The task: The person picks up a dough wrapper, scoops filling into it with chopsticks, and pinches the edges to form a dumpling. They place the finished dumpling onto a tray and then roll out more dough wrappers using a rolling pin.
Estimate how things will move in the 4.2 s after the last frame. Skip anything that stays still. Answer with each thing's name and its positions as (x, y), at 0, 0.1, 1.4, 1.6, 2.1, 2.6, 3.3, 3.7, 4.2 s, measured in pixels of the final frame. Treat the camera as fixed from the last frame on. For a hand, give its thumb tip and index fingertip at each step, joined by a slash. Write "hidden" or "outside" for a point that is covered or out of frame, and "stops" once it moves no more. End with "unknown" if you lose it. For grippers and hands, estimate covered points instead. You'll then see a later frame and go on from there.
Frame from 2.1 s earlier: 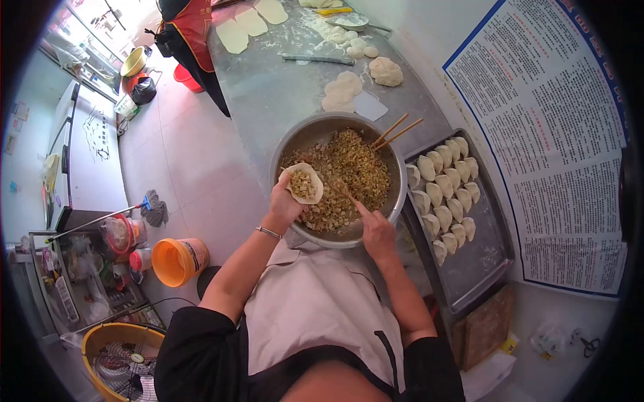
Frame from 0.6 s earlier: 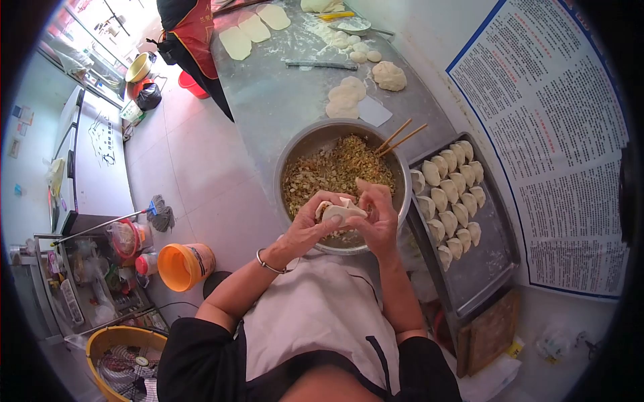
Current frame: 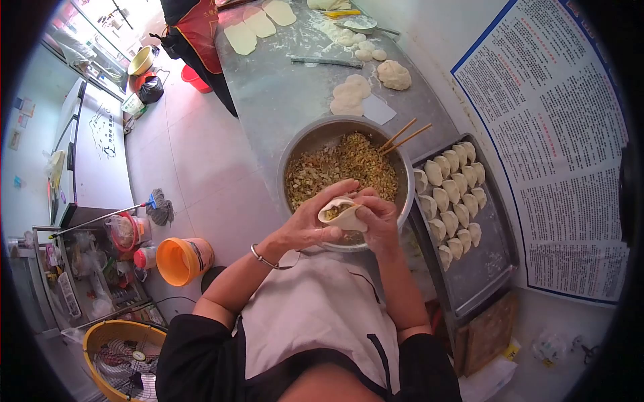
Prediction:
wooden filling spatula: hidden hidden (379, 227) (379, 227) (379, 227) (379, 227) (348, 210) (355, 183) (344, 188)
dough wrapper / dumpling: (341, 214) (337, 216) (348, 214) (368, 203) (484, 220) stops
dough wrapper / dumpling: (345, 108) (345, 108) (345, 108) (345, 108) (345, 108) (345, 108) (349, 112) (312, 97) (236, 174)
left hand: (342, 229)/(351, 182) (346, 225)/(348, 182) (353, 192)/(357, 194) (374, 183)/(381, 187) (392, 170)/(391, 156) (328, 100)/(326, 91) (350, 109)/(354, 102) (306, 92)/(311, 92) (229, 171)/(235, 164)
right hand: (355, 212)/(352, 200) (349, 213)/(346, 205) (362, 200)/(359, 196) (373, 200)/(378, 189) (485, 216)/(495, 211) (479, 209)/(488, 203) (351, 231)/(359, 220) (371, 207)/(367, 195) (372, 209)/(357, 193)

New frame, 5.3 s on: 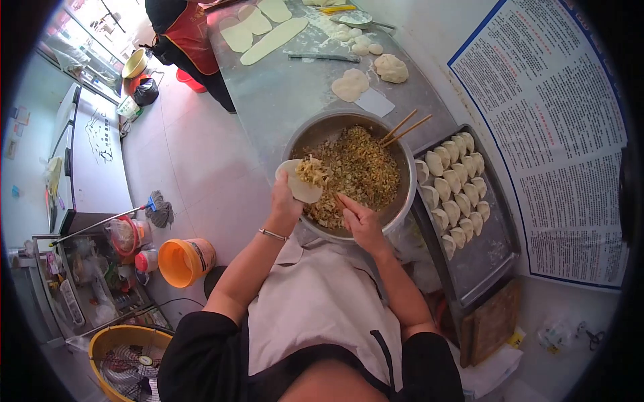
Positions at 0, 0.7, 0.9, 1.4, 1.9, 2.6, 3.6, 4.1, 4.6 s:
wooden filling spatula: (333, 193) (340, 199) hidden hidden hidden hidden (383, 230) stops
dough wrapper / dumpling: (300, 181) (315, 187) (320, 192) (338, 197) (339, 201) (347, 208) (345, 190) (377, 199) (482, 196)
left hand: (282, 169)/(297, 163) (298, 171)/(319, 167) (305, 173)/(325, 172) (342, 210)/(340, 183) (344, 207)/(346, 190) (337, 195)/(357, 180) (339, 168)/(360, 174) (382, 179)/(383, 186) (430, 184)/(430, 171)
right hand: (345, 210)/(341, 194) (349, 212)/(343, 201) (339, 210)/(336, 203) (347, 197)/(352, 184) (355, 204)/(359, 191) (359, 205)/(350, 194) (359, 190)/(350, 176) (386, 191)/(384, 187) (485, 198)/(489, 194)

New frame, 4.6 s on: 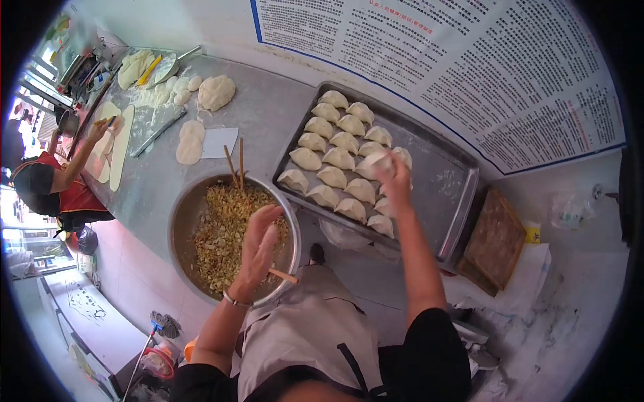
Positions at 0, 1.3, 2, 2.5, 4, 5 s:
wooden filling spatula: (283, 274) (254, 261) (229, 263) (236, 275) hidden hidden
dough wrapper / dumpling: (373, 165) (405, 142) stops
dough wrapper / dumpling: (189, 151) (192, 151) (147, 281) (195, 313) (204, 284) (188, 305)
left hand: (275, 228)/(273, 207) (189, 155)/(182, 151) (139, 285)/(140, 269) (179, 316)/(183, 304) (184, 276)/(190, 268) (185, 326)/(177, 293)
right hand: (377, 165)/(383, 153) (267, 276)/(262, 264) (255, 264)/(236, 261) (246, 276)/(230, 271) (225, 298)/(215, 300) (206, 308)/(200, 293)

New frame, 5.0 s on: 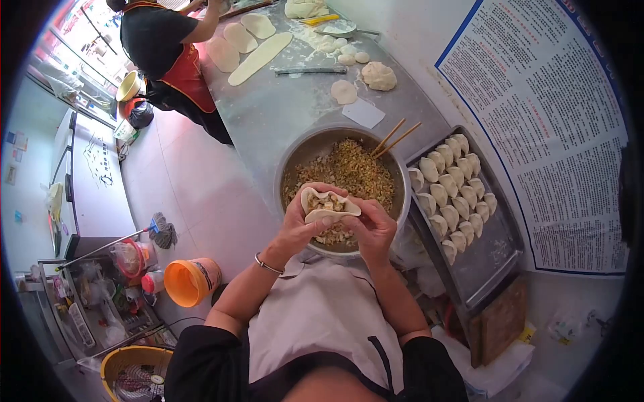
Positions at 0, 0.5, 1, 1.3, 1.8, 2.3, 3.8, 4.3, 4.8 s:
wooden filling spatula: hidden hidden hidden hidden hidden hidden (366, 231) (366, 231) (350, 219)
dough wrapper / dumpling: (329, 206) (324, 216) (327, 217) (325, 222) (324, 226) (326, 207) (458, 268) stops
left hand: (332, 219)/(331, 189) (330, 224)/(332, 205) (333, 229)/(341, 195) (325, 240)/(339, 191) (334, 231)/(340, 196) (317, 193)/(336, 192) (398, 169)/(401, 160) (335, 105)/(335, 101) (340, 96)/(333, 94)
right hand: (343, 220)/(349, 203) (338, 226)/(339, 209) (337, 223)/(337, 209) (339, 221)/(335, 210) (340, 223)/(335, 215) (334, 203)/(346, 175) (458, 272)/(466, 264) (403, 239)/(406, 229) (361, 232)/(363, 221)

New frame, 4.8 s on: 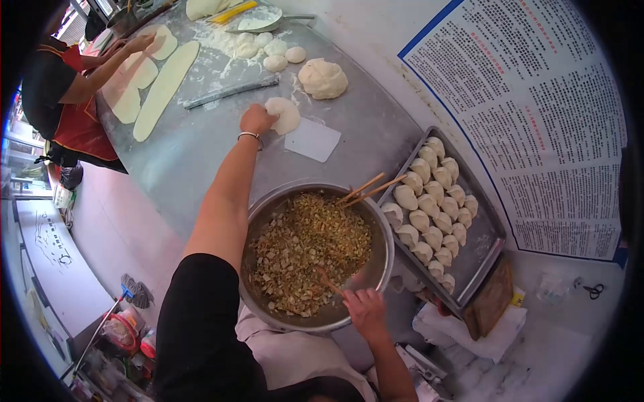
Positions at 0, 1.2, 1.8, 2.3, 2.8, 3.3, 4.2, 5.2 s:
wooden filling spatula: (330, 284) (308, 291) (307, 296) (312, 298) (327, 309) hidden hidden hidden
dough wrapper / dumpling: (282, 116) (231, 337) (249, 308) (292, 291) (289, 314) (304, 342) (321, 363) (326, 372)
left hand: (277, 120)/(266, 118) (215, 333)/(217, 318) (231, 303)/(231, 287) (266, 281)/(285, 268) (260, 303)/(282, 291) (268, 309)/(291, 306) (323, 362)/(307, 343) (328, 374)/(317, 356)
right hand: (348, 303)/(348, 292) (322, 301)/(309, 293) (329, 316)/(316, 305) (348, 320)/(333, 315) (342, 325)/(333, 322) (327, 355)/(326, 355) (343, 355)/(350, 343) (346, 358)/(345, 353)

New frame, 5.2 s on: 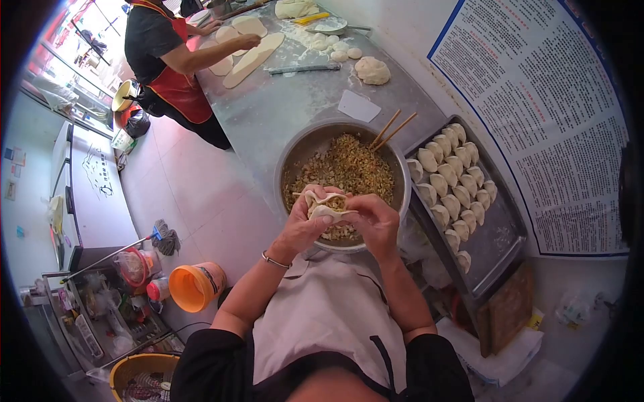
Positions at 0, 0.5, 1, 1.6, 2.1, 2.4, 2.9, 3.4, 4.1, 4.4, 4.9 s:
dough wrapper / dumpling: (327, 207) (330, 209) (330, 214) (336, 217) (339, 218) (338, 216) (332, 219) (331, 222) (337, 216) (332, 192) (340, 182)
left hand: (328, 218)/(324, 196) (328, 213)/(330, 199) (337, 220)/(340, 207) (345, 222)/(345, 185) (339, 206)/(352, 191) (345, 223)/(351, 187) (345, 225)/(349, 194) (342, 224)/(346, 199) (331, 199)/(345, 190) (322, 173)/(346, 173) (339, 173)/(337, 170)
right hand: (348, 213)/(348, 201) (349, 213)/(352, 202) (346, 218)/(346, 207) (346, 216)/(342, 204) (349, 211)/(347, 205) (353, 209)/(349, 204) (346, 213)/(343, 207) (344, 220)/(337, 212) (342, 204)/(344, 189) (343, 184)/(334, 171) (339, 171)/(342, 175)

